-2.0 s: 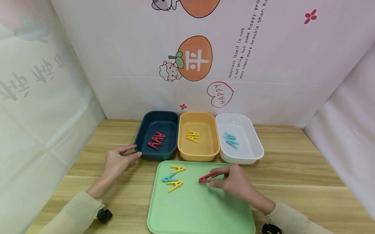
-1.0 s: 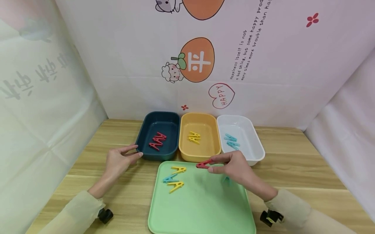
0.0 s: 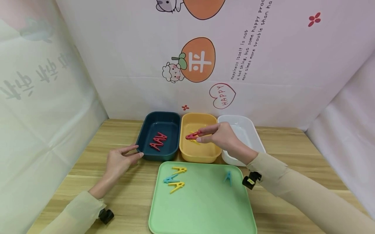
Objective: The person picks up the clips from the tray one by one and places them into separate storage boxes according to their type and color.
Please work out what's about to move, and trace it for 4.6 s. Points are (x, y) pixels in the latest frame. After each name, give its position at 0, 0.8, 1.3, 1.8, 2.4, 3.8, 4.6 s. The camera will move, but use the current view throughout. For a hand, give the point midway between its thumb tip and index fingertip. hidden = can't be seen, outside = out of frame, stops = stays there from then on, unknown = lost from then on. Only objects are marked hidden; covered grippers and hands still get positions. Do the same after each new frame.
red plastic clip: (193, 136) (173, 125) (165, 122) (159, 120) (157, 123) (157, 134) (157, 134)
right hand: (201, 135) (180, 124) (170, 121) (163, 120) (160, 124) (180, 139) (199, 160)

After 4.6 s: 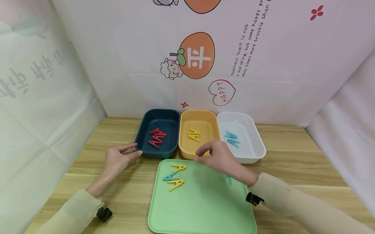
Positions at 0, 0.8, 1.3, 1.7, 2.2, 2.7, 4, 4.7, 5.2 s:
light blue plastic clip: (228, 178) (228, 178) (228, 178) (228, 178) (229, 177) (224, 180) (224, 184) stops
right hand: (198, 158) (218, 174) (226, 178) (228, 177) (224, 181) (225, 187) (233, 186) stops

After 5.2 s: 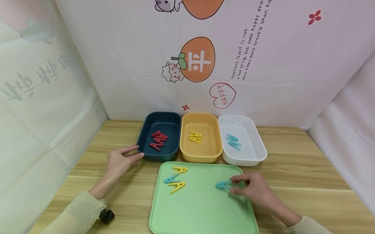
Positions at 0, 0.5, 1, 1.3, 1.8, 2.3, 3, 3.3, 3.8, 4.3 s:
light blue plastic clip: (223, 185) (226, 180) (229, 163) (235, 151) (241, 134) (239, 128) (236, 125) (235, 126) (235, 130) (240, 138)
right hand: (233, 186) (236, 180) (241, 163) (245, 151) (251, 134) (248, 127) (244, 125) (243, 126) (242, 129) (245, 129)

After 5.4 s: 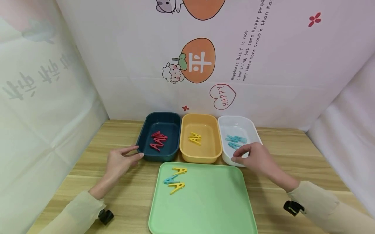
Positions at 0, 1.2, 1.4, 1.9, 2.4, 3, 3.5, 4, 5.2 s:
yellow plastic clip: (177, 187) (177, 187) (177, 187) (177, 187) (177, 187) (177, 187) (183, 187) (204, 189) (210, 191)
right hand: (236, 159) (227, 185) (222, 186) (208, 186) (196, 185) (187, 186) (192, 189) (213, 192) (218, 193)

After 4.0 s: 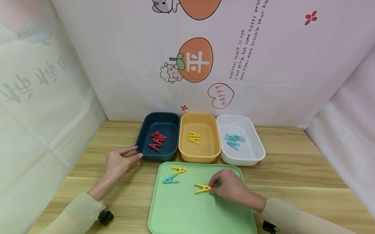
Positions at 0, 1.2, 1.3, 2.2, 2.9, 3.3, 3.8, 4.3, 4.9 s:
yellow plastic clip: (203, 189) (209, 190) (210, 190) (214, 182) (215, 162) (214, 144) (207, 131) (204, 125) (199, 124)
right hand: (212, 191) (217, 192) (217, 192) (220, 185) (223, 165) (221, 147) (215, 134) (211, 127) (207, 126)

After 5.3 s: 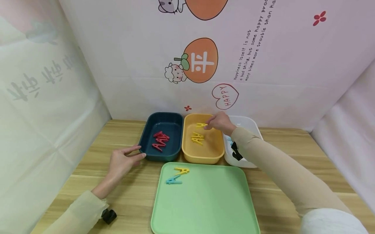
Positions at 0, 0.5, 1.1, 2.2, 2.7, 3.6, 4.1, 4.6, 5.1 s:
yellow plastic clip: (202, 125) (200, 126) (202, 133) stops
light blue plastic clip: (173, 181) (173, 181) (173, 181) (173, 181) (173, 181) (173, 181) (173, 181) (173, 181) (184, 187)
right hand: (209, 127) (209, 126) (209, 127) (224, 160) (234, 179) (212, 189) (194, 184) (183, 184) (194, 190)

